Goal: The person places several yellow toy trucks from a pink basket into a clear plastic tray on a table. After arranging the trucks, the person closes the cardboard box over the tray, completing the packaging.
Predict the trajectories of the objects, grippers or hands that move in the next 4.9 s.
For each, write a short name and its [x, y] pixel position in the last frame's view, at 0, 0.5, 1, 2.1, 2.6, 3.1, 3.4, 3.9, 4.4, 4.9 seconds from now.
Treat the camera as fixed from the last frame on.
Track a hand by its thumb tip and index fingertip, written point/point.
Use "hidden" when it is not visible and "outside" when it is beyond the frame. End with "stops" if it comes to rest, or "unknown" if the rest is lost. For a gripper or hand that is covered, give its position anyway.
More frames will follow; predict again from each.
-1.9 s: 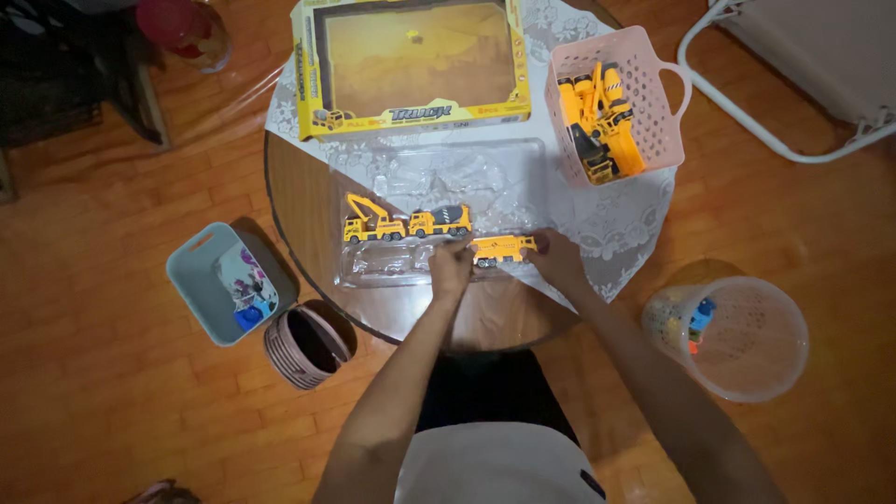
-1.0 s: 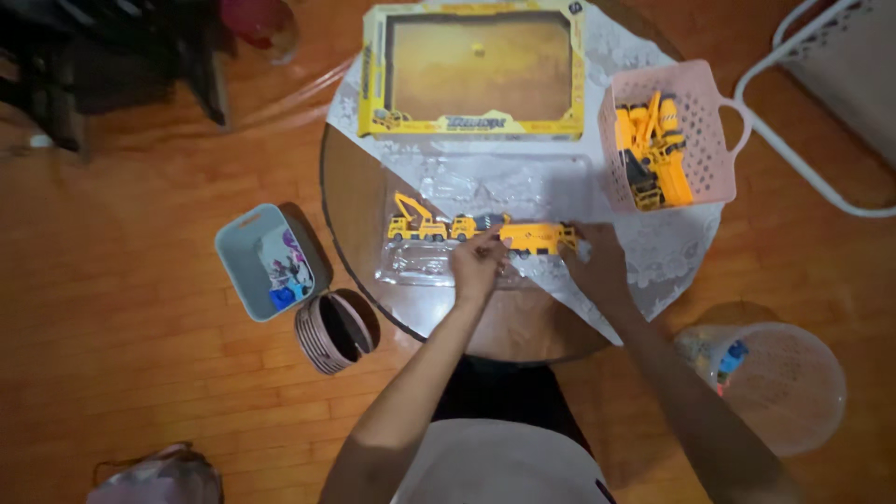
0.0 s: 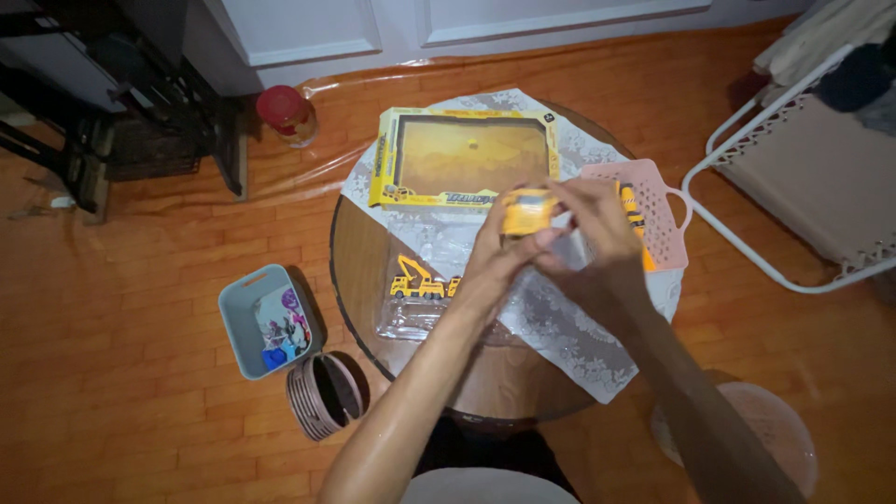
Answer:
yellow toy tanker truck: [528, 213] [520, 222] [483, 288] [477, 313] [422, 305] [420, 308] [419, 307] [426, 299] stops
left hand: [545, 234]/[528, 183] [490, 230]/[500, 221] [462, 295]/[457, 279] [463, 318]/[453, 316] [406, 309]/[396, 300] [402, 311]/[393, 300] [396, 314]/[390, 307] [430, 354]/[405, 317] [506, 313]/[493, 271] [557, 294]/[552, 248]
right hand: [538, 248]/[550, 184] [535, 247]/[543, 204] [497, 307]/[500, 274] [494, 330]/[494, 303] [440, 325]/[443, 299] [438, 326]/[440, 305] [437, 326]/[440, 302] [439, 341]/[437, 313] [605, 243]/[614, 229] [607, 254]/[621, 235]

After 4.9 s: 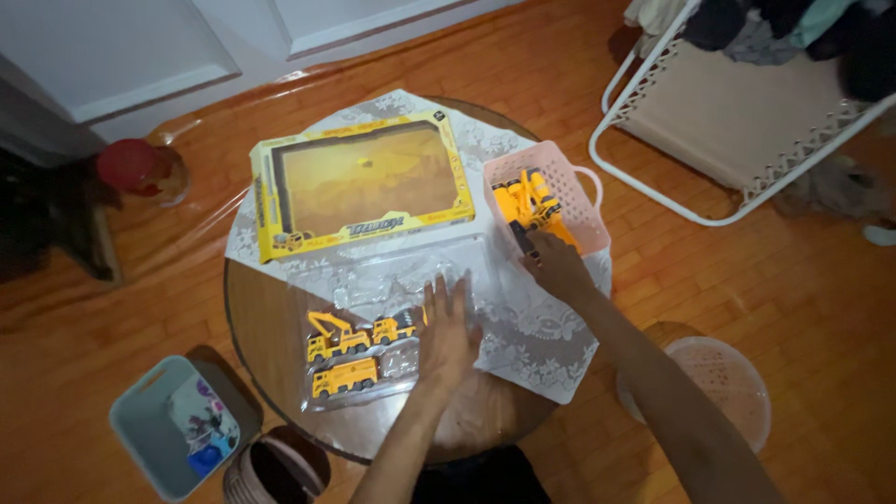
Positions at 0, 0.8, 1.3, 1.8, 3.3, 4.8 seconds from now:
yellow toy dump truck with grey bed: [525, 241] [525, 241] [525, 241] [525, 241] [578, 144] [245, 292]
left hand: [479, 328]/[460, 277] [331, 435]/[310, 388] [341, 424]/[315, 371] [362, 392]/[341, 340] [353, 355]/[359, 336] [225, 343]/[149, 240]
right hand: [523, 260]/[532, 235] [352, 408]/[330, 374] [370, 404]/[362, 355] [406, 347]/[412, 305] [649, 152]/[620, 131] [412, 281]/[395, 205]

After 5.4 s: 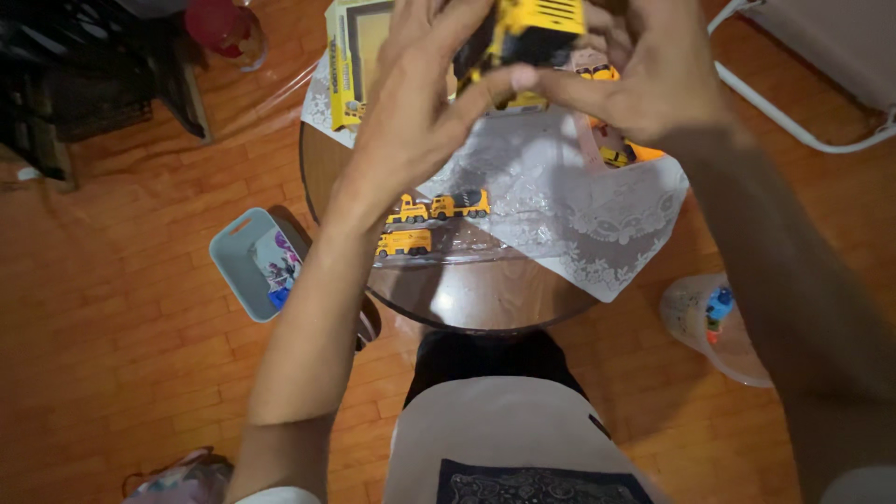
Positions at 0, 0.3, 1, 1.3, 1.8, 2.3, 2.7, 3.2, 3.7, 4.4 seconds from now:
yellow toy dump truck with grey bed: [521, 35] [549, 53] [479, 192] [467, 227] [460, 242] [462, 241] [461, 230] [457, 192] [448, 214] [456, 249]
left hand: [529, 79]/outside [478, 115]/[459, 49] [432, 219]/[425, 178] [433, 245]/[427, 214] [431, 257]/[429, 230] [436, 260]/[428, 235] [424, 244]/[422, 220] [429, 198]/[459, 178] [431, 218]/[428, 203] [418, 257]/[418, 244]
right hand: [536, 84]/outside [566, 83]/[583, 8] [503, 208]/[506, 158] [493, 242]/[486, 201] [491, 251]/[483, 220] [492, 244]/[488, 218] [494, 242]/[486, 208] [464, 220]/[461, 162] [450, 230]/[432, 197] [463, 262]/[452, 237]

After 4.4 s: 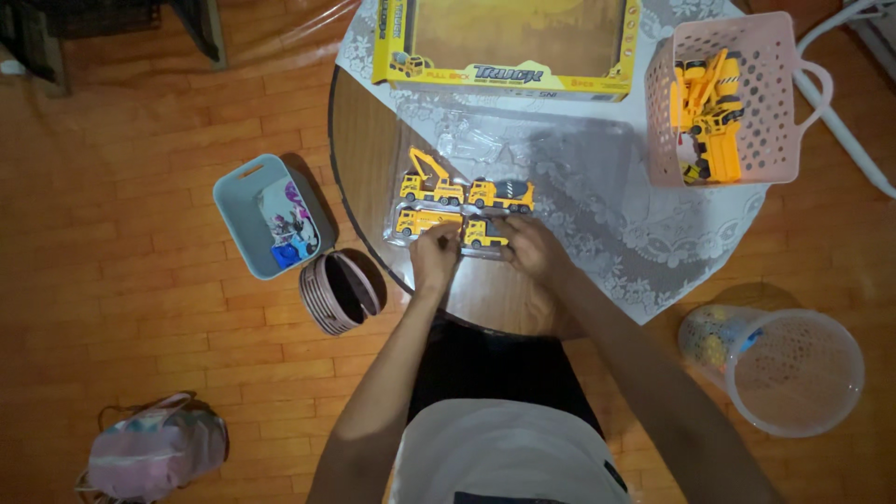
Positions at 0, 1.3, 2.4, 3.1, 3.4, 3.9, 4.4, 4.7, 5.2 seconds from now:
yellow toy dump truck with grey bed: [496, 234] [498, 232] [587, 199] [558, 230] [554, 227] [567, 215] [555, 188] [554, 187] [562, 176]
left hand: [454, 236]/[456, 222] [462, 242]/[459, 232] [566, 205]/[572, 165] [537, 232]/[533, 213] [538, 227]/[535, 211] [543, 217]/[540, 196] [536, 196]/[537, 172] [533, 196]/[537, 169] [552, 187]/[530, 154]
right hand: [503, 250]/[495, 221] [530, 251]/[530, 225] [596, 224]/[596, 169] [583, 248]/[584, 225] [577, 244]/[579, 220] [587, 234]/[587, 207] [588, 196]/[579, 175] [582, 200]/[577, 179] [587, 199]/[590, 162]

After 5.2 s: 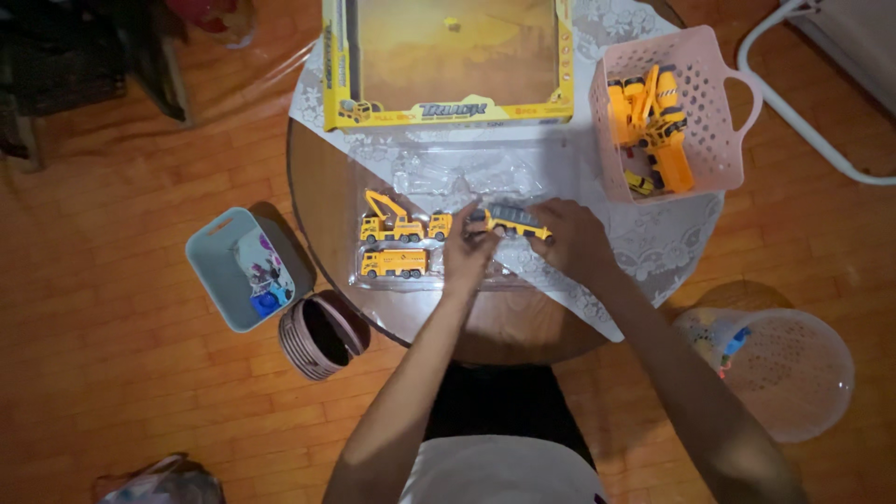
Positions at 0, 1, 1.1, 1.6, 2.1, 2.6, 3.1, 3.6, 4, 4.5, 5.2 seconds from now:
yellow toy dump truck with grey bed: [510, 223] [366, 70] [367, 61] [413, 144] [421, 181] [414, 186] [409, 186] [411, 188] [406, 182] stops
left hand: [502, 233]/[479, 203] [389, 128]/[375, 95] [402, 130]/[385, 98] [368, 164]/[349, 140] [391, 189]/[385, 176] [388, 192]/[381, 186] [378, 203]/[375, 195] [406, 227]/[384, 194] [428, 228]/[411, 193] [444, 231]/[427, 192] [459, 260]/[438, 213]
right hand: [535, 243]/[532, 208] [358, 141]/[346, 30] [354, 132]/[354, 50] [410, 181]/[416, 144] [434, 171]/[437, 170] [431, 177]/[427, 176] [423, 175]/[420, 172] [435, 197]/[428, 186] [469, 193]/[445, 175] [617, 119]/[605, 103] [647, 111]/[649, 98]

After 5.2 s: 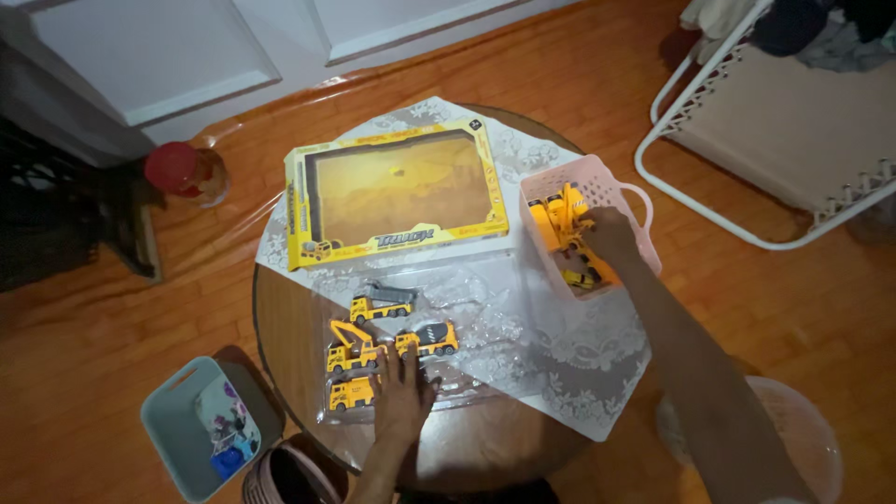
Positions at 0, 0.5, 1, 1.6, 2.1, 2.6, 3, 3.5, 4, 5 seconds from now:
yellow toy excavator truck: [567, 218] [564, 220] [590, 196] [477, 298] [422, 357] [426, 378] [405, 368] [347, 353] [395, 360] [410, 393]
left hand: [436, 387]/[410, 341] [436, 395]/[406, 347] [434, 403]/[407, 351] [458, 326]/[420, 238] [400, 392]/[347, 341] [407, 401]/[358, 340] [370, 385]/[338, 332] [302, 361]/[270, 326] [338, 363]/[339, 315] [379, 347]/[426, 333]
right hand: [585, 227]/[584, 216] [571, 217]/[577, 219] [618, 189]/[615, 194] [520, 262]/[509, 262] [459, 304]/[454, 292] [433, 265]/[426, 253] [464, 248]/[460, 244] [478, 266]/[481, 260] [491, 260]/[470, 238] [439, 307]/[402, 290]

